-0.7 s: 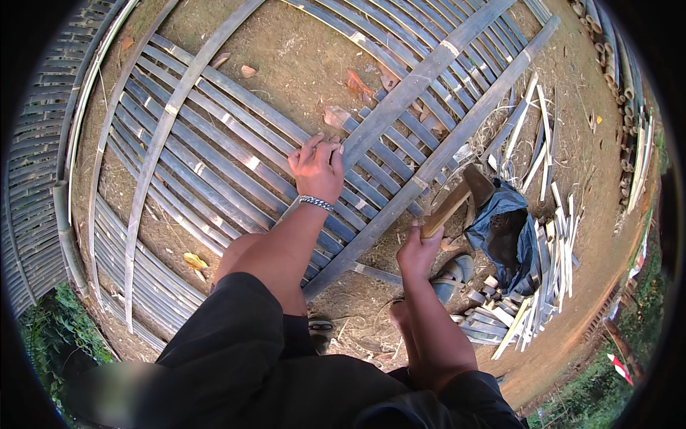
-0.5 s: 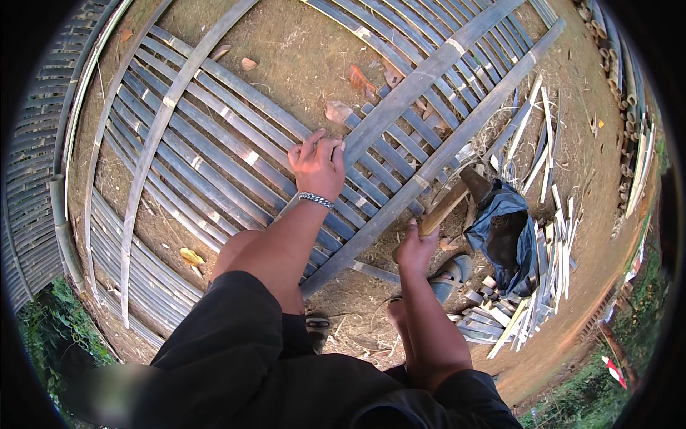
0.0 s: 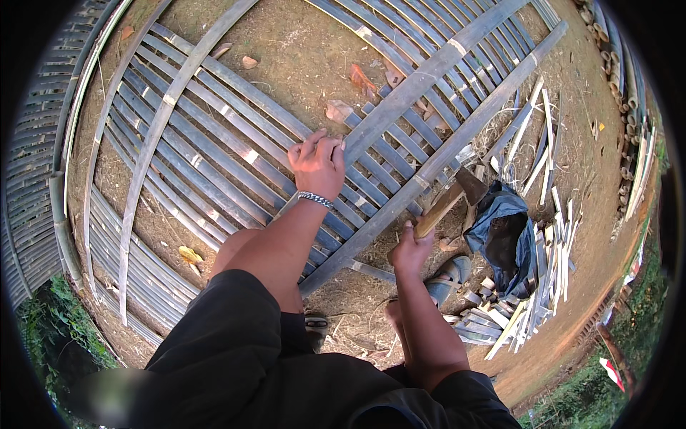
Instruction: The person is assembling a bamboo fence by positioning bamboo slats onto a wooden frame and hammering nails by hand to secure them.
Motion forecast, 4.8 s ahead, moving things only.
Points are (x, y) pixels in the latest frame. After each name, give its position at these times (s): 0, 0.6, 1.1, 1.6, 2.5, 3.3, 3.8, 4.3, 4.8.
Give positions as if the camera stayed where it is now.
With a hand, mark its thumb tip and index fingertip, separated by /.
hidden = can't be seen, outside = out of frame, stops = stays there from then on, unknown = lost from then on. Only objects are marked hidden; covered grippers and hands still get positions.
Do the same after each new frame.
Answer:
wooden-handled hammer: (451, 197) (452, 197) (453, 208) (393, 211) (388, 190) (386, 183) (449, 185) stops
left hand: (339, 145)/(337, 143) (340, 145)/(337, 143) (352, 153)/(349, 149) (353, 150)/(351, 147) (349, 152)/(349, 151) (354, 154)/(349, 146) (355, 165)/(342, 136) stops
right hand: (408, 222)/(419, 217) (410, 223)/(421, 218) (410, 233)/(427, 220) (372, 250)/(380, 239) (385, 224)/(395, 195) (390, 221)/(398, 191) (414, 218)/(423, 217) stops

